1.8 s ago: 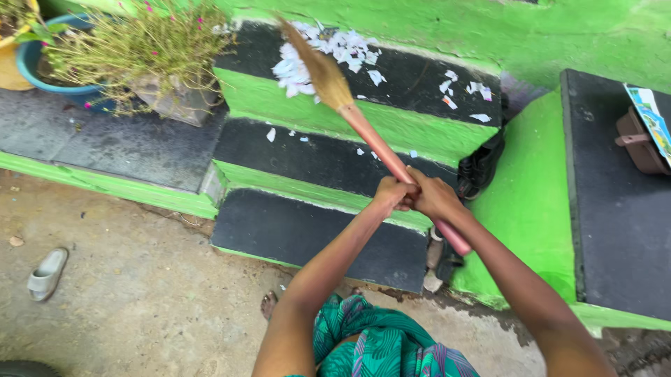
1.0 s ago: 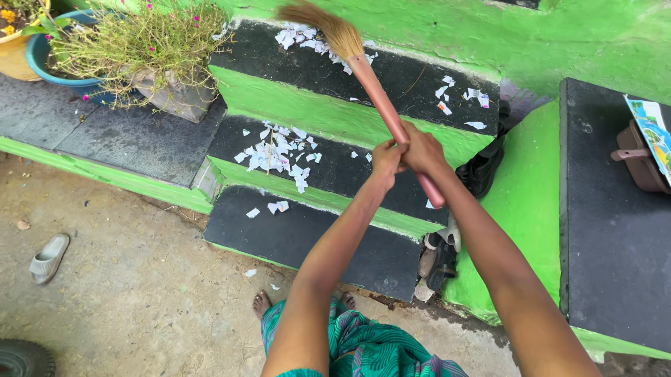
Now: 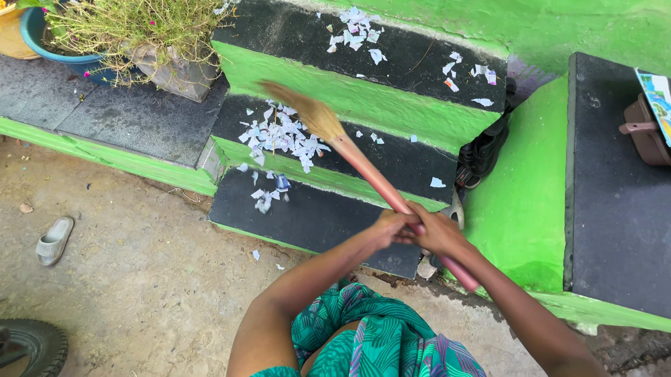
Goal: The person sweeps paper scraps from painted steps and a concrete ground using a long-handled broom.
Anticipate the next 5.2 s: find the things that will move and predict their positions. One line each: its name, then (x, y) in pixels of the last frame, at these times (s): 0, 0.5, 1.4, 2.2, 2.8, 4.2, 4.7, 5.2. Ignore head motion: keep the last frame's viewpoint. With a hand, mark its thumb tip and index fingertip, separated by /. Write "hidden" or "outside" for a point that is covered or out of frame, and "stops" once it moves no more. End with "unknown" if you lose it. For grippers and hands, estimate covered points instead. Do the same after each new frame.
grass broom with pink handle: (367, 172) (363, 199) (510, 154) (477, 172) (471, 192) (519, 203) (476, 199) (448, 173)
white paper scraps: (279, 137) (267, 161) (280, 170) stops
left hand: (419, 220)/(418, 220) (423, 243)/(420, 251) (505, 242)/(495, 234) (468, 227)/(465, 224) (459, 237)/(462, 231) (526, 288)/(521, 258) (503, 255)/(493, 235) (494, 247)/(476, 228)
right hand: (409, 241)/(408, 200) (430, 266)/(411, 223) (486, 245)/(516, 218) (457, 232)/(477, 215) (447, 238)/(467, 223) (513, 297)/(532, 264) (506, 276)/(507, 240) (497, 275)/(502, 240)

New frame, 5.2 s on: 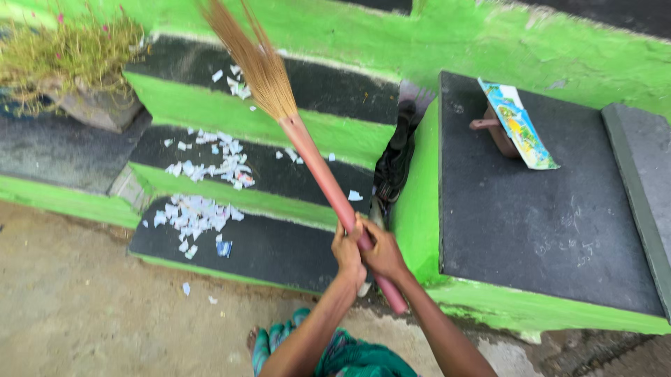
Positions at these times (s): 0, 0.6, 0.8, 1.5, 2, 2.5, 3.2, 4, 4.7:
grass broom with pink handle: (311, 157) (275, 133) (306, 97) (335, 56) (361, 54) (284, 37) (319, 33) outside outside
left hand: (362, 224)/(351, 211) (332, 195)/(326, 186) (344, 166)/(340, 155) (340, 102)/(345, 96) (355, 89)/(361, 82) (290, 74)/(296, 72) (308, 75)/(318, 76) (266, 53)/(260, 44) (269, 31)/(263, 24)
right hand: (360, 247)/(360, 213) (330, 220)/(331, 187) (337, 197)/(346, 153) (335, 133)/(351, 96) (342, 121)/(368, 88) (278, 98)/(296, 65) (290, 102)/(319, 75) (266, 86)/(270, 49) (272, 61)/(271, 33)

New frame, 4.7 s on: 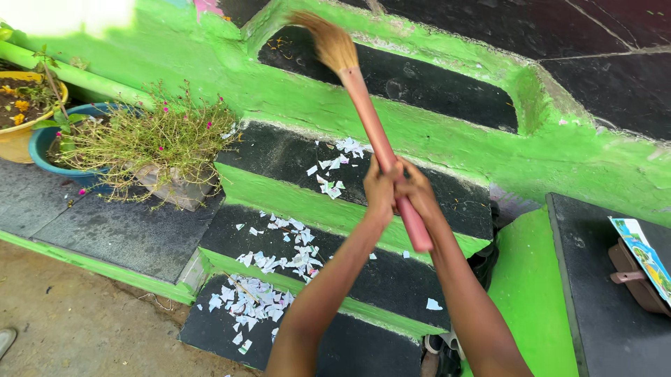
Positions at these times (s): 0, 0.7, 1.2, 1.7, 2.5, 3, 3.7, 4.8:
grass broom with pink handle: (369, 117) (353, 158) (358, 146) (378, 138) (360, 152) (447, 173) (373, 139) (494, 276)
left hand: (399, 164)/(389, 152) (398, 201)/(375, 189) (383, 182)/(374, 173) (411, 187)/(393, 171) (388, 193)/(369, 177) (469, 226)/(454, 199) (383, 166)/(381, 163) (465, 344)/(455, 311)
right hand: (396, 192)/(394, 160) (405, 231)/(392, 188) (383, 204)/(381, 172) (410, 219)/(408, 176) (387, 226)/(388, 181) (454, 259)/(468, 210) (376, 188)/(381, 162) (443, 356)/(469, 331)

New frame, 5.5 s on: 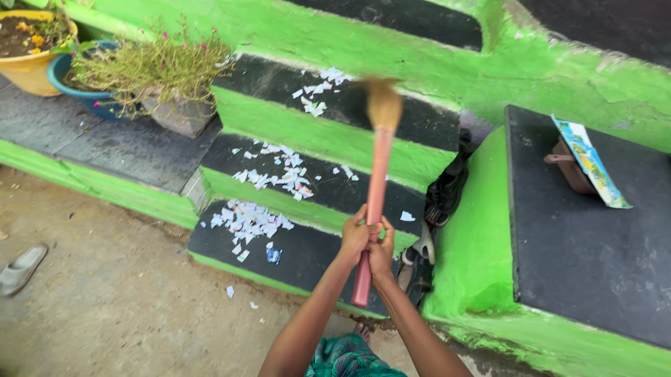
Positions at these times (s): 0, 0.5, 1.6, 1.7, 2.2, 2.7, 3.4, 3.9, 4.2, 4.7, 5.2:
grass broom with pink handle: (377, 183) (392, 185) (375, 201) (363, 204) (402, 179) (377, 190) (336, 194) (333, 186) (374, 129) (389, 126) (398, 123)
left hand: (379, 226)/(372, 204) (391, 217)/(391, 212) (379, 247)/(371, 235) (373, 248)/(365, 235) (407, 244)/(399, 227) (389, 238)/(387, 230) (380, 232)/(373, 225) (379, 216)/(371, 210) (409, 174)/(401, 167) (422, 173)/(421, 171) (417, 169)/(418, 171)
right hand: (365, 241)/(381, 215) (378, 230)/(393, 214) (373, 268)/(385, 241) (370, 271)/(378, 242) (399, 264)/(410, 232) (384, 253)/(391, 226) (383, 257)/(370, 218) (385, 242)/(369, 205) (408, 195)/(401, 164) (426, 188)/(417, 163) (417, 181)/(415, 159)

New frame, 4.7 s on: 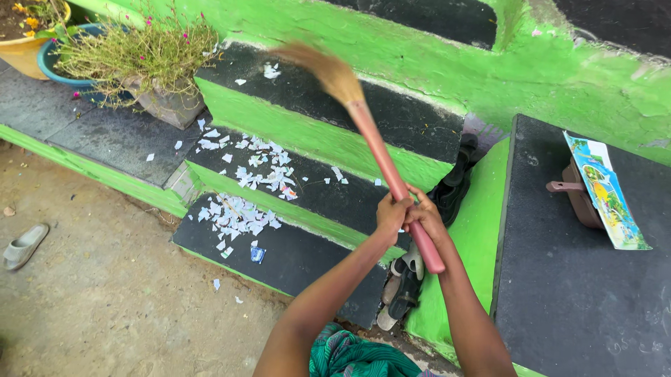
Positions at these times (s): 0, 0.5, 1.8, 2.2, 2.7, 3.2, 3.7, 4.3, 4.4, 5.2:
grass broom with pink handle: (375, 143) (388, 138) (350, 171) (315, 184) (309, 196) (296, 195) (407, 165) (355, 170) (336, 169) (320, 96)
left hand: (408, 199)/(407, 196) (404, 193)/(406, 194) (379, 222)/(379, 227) (358, 233)/(358, 236) (352, 232)/(354, 235) (338, 231)/(341, 231) (402, 225)/(404, 223) (353, 215)/(357, 218) (342, 214)/(347, 216) (336, 137)/(339, 136)
right hand: (409, 218)/(404, 186) (402, 206)/(404, 180) (368, 239)/(367, 228) (350, 259)/(348, 226) (352, 259)/(346, 224) (338, 252)/(331, 227) (389, 242)/(410, 215) (349, 231)/(368, 201) (339, 229)/(354, 199) (339, 151)/(341, 126)

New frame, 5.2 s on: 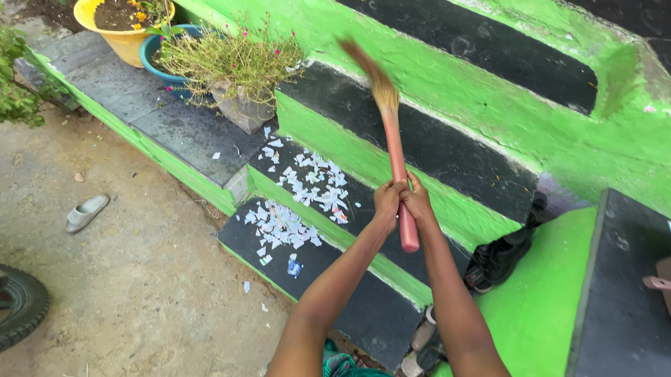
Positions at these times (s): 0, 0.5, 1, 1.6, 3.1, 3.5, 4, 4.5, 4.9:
grass broom with pink handle: (393, 138) (356, 135) (320, 134) (354, 138) (420, 199) (368, 213) (485, 250) (355, 203) (309, 243)
left hand: (402, 181)/(404, 180) (390, 182)/(391, 179) (350, 153)/(355, 150) (382, 172)/(385, 177) (427, 240)/(426, 231) (390, 257)/(375, 245) (451, 291)/(448, 273) (360, 234)/(360, 228) (330, 274)/(320, 257)
right hand: (401, 195)/(406, 169) (385, 195)/(388, 166) (353, 168)/(345, 141) (374, 185)/(377, 161) (416, 258)/(429, 232) (390, 278)/(394, 246) (432, 300)/(463, 285) (357, 255)/(367, 226) (330, 309)/(333, 259)

